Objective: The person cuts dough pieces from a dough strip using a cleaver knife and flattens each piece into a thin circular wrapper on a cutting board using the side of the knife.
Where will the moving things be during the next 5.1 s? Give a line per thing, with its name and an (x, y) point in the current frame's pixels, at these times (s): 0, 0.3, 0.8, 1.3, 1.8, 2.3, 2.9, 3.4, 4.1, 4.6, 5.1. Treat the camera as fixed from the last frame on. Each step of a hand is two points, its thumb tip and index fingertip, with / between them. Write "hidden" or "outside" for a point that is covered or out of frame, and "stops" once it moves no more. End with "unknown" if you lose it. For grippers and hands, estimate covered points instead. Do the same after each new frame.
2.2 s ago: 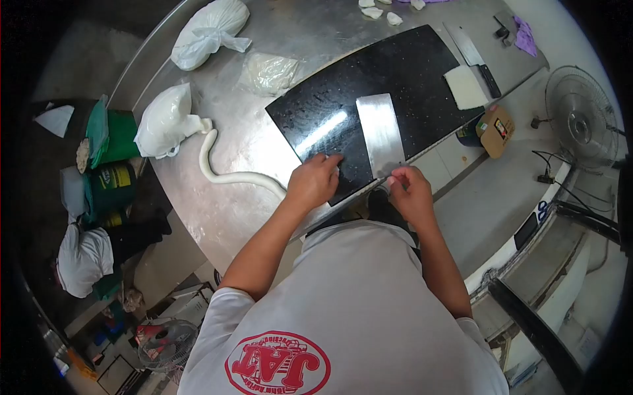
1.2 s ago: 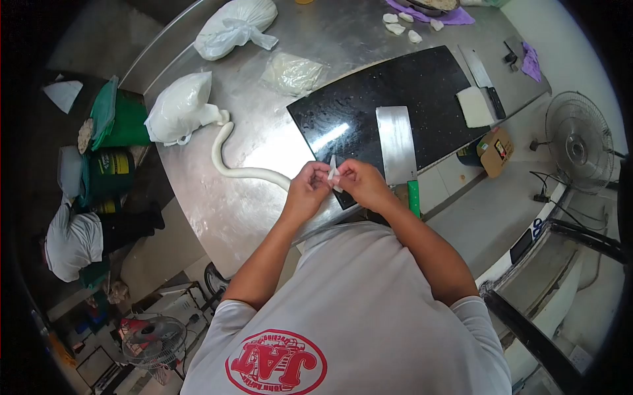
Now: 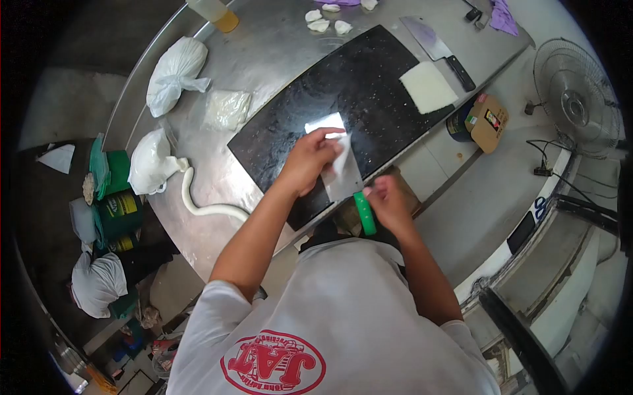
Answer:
green-handled cleaver: (343, 176) (348, 171) (427, 109) (265, 234) (271, 243) (461, 131) (329, 216) (344, 206) (347, 176) (350, 174) (358, 180)
white dough wrapper: (338, 154) (372, 56) stops
white dough wrapper: hidden hidden hidden hidden (221, 240) hidden hidden hidden (318, 183) stops
left hand: (340, 150)/(342, 133) (361, 59)/(354, 45) (280, 222)/(270, 220) (251, 234)/(239, 233) (234, 232)/(231, 230) (349, 187)/(347, 155) (343, 209)/(355, 180) (344, 221)/(365, 199) (361, 170)/(373, 142) (365, 169)/(377, 139) (372, 174)/(388, 144)
right hand: (366, 189)/(375, 183) (357, 199)/(355, 199) (438, 128)/(432, 135) (306, 249)/(308, 248) (308, 252)/(309, 245) (456, 156)/(449, 159) (344, 219)/(349, 214) (340, 225)/(358, 207) (348, 205)/(368, 188) (352, 198)/(372, 178) (360, 197)/(376, 182)

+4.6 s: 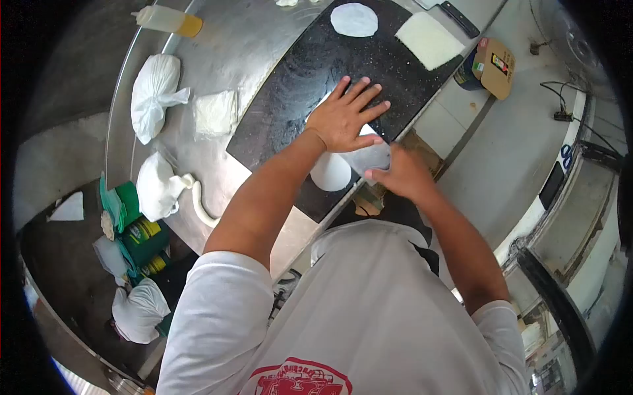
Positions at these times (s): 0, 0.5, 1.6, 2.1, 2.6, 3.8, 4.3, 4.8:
green-handled cleaver: (364, 153) (374, 158) (386, 125) (328, 205) (390, 188) (442, 118) (433, 79) (278, 251)
long dough strip: (203, 217) (203, 217) (203, 217) (203, 217) (203, 217) (203, 217) (221, 225) (230, 224)
white dough wrapper: (330, 172) (330, 172) (330, 172) (319, 191) (379, 173) (352, 24) stops
left hand: (380, 143)/(385, 108) (388, 147)/(399, 111) (360, 104)/(347, 69) (315, 182)/(309, 158) (384, 156)/(390, 126) (334, 39)/(322, 34) (287, 222)/(273, 231) (268, 243)/(261, 244)
right hand: (372, 177)/(389, 151) (380, 175)/(394, 154) (387, 157)/(405, 146) (336, 218)/(345, 203) (405, 194)/(404, 177) (466, 150)/(475, 143) (437, 101)/(437, 107) (307, 257)/(303, 252)

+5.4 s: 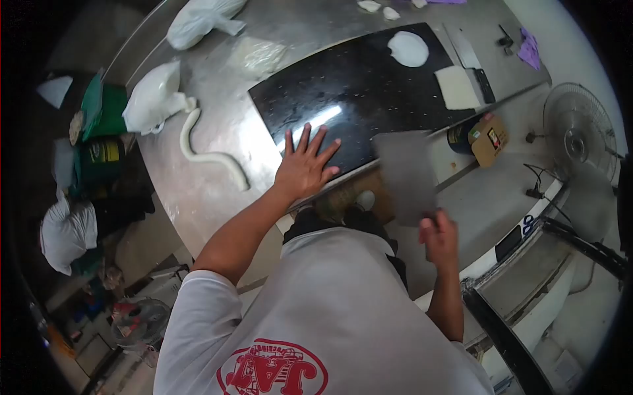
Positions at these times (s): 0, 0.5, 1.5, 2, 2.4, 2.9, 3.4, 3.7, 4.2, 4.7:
green-handled cleaver: (409, 185) (433, 126) (358, 160) (358, 169) (373, 151) (376, 151) (385, 153) (342, 160) (321, 201) (419, 162)
white dough wrapper: hidden hidden (343, 151) (343, 151) (343, 151) (343, 151) (343, 151) (339, 151) (307, 180) (436, 137)
left hand: (336, 171)/(336, 142) (369, 147)/(369, 119) (375, 152)/(392, 129) (375, 160)/(392, 136) (387, 142)/(402, 117) (390, 148)/(404, 124) (403, 148)/(422, 122) (335, 106)/(334, 81) (326, 165)/(335, 146) (435, 132)/(440, 122)
right hand: (422, 219)/(422, 219) (432, 146)/(429, 152) (357, 179)/(371, 166) (356, 193)/(372, 176) (369, 175)/(386, 161) (376, 177)/(390, 164) (387, 170)/(404, 161) (335, 183)/(354, 176) (331, 206)/(339, 195) (427, 182)/(427, 176)

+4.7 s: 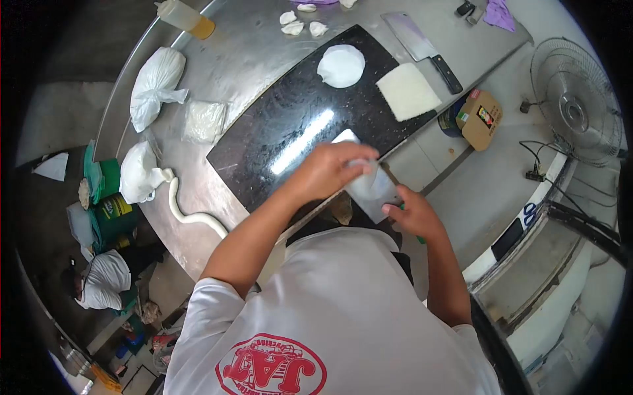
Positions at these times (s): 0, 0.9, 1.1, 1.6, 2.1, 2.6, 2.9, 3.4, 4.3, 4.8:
green-handled cleaver: (374, 191) (367, 152) (271, 220) (249, 247) (444, 169) (314, 228) (320, 200) (322, 190) (331, 192) (340, 191)
white dough wrapper: (366, 178) (337, 69) stops
white dough wrapper: hidden hidden hidden (212, 246) (240, 230) (275, 212) (299, 200) stops
left hand: (367, 169)/(374, 154) (236, 235)/(224, 242) (230, 237)/(221, 240) (209, 246)/(207, 243) (322, 205)/(320, 170) (322, 220)/(334, 189) (329, 188)/(340, 156) (333, 185)/(348, 156) (344, 184)/(355, 155) (355, 183)/(367, 152)
right hand: (383, 212)/(387, 202) (372, 178)/(373, 179) (289, 246)/(292, 243) (272, 259)/(272, 250) (431, 194)/(426, 187) (329, 236)/(334, 225) (327, 208)/(336, 205) (321, 210)/(342, 189) (335, 210)/(354, 190) (344, 204)/(363, 183)

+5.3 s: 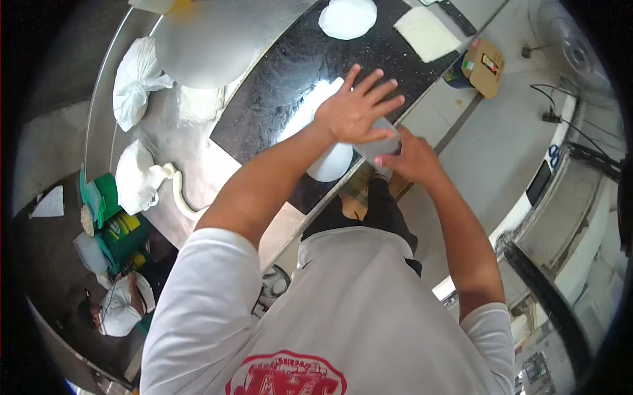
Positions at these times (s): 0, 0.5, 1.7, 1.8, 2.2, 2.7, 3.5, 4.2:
green-handled cleaver: (374, 144) (316, 187) (434, 3) (414, 5) (478, 49) (272, 223) (433, 163) (341, 199)
long dough strip: (186, 211) (186, 211) (186, 211) (186, 211) (195, 218) (198, 222) (188, 212) (188, 212)
white dough wrapper: (330, 161) (313, 168) (336, 28) stops
left hand: (389, 135)/(401, 98) (294, 152)/(289, 126) (321, 49)/(302, 35) (328, 87)/(318, 78) (256, 225)/(238, 234) (242, 237)/(234, 238) (338, 165)/(322, 132) (354, 178)/(362, 145)
right hand: (379, 155)/(395, 135) (318, 207)/(335, 190) (448, 36)/(455, 37) (426, 32)/(434, 30) (467, 67)/(457, 65) (302, 237)/(301, 228) (448, 201)/(449, 198) (354, 196)/(358, 186)

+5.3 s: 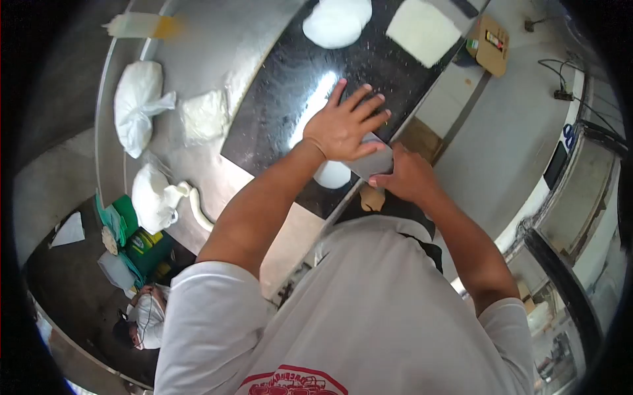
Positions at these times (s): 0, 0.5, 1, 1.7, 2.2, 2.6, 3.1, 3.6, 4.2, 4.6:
green-handled cleaver: (370, 159) (372, 149) (384, 149) (383, 119) (342, 186) (382, 187) (445, 91) (438, 90) (427, 58) (331, 193)
long dough strip: (200, 217) (200, 217) (200, 217) (200, 217) (200, 217) (200, 217) (200, 217) (200, 217) (200, 217) (219, 232)
white dough wrapper: (332, 173) (332, 173) (332, 173) (332, 173) (333, 171) (377, 173) (328, 30) stops
left hand: (380, 147)/(385, 114) (385, 130)/(388, 96) (398, 133)/(401, 97) (360, 94)/(349, 60) (326, 169)/(319, 145) (380, 167)/(376, 146) (520, 136)/(512, 139) unknown
right hand: (377, 181)/(394, 155) (381, 170)/(397, 144) (393, 162)/(406, 136) (389, 156)/(406, 139) (347, 204)/(357, 189) (398, 200)/(399, 182) (466, 134)/(465, 126) (456, 122)/(456, 115) (439, 80)/(440, 85) (357, 219)/(360, 216)

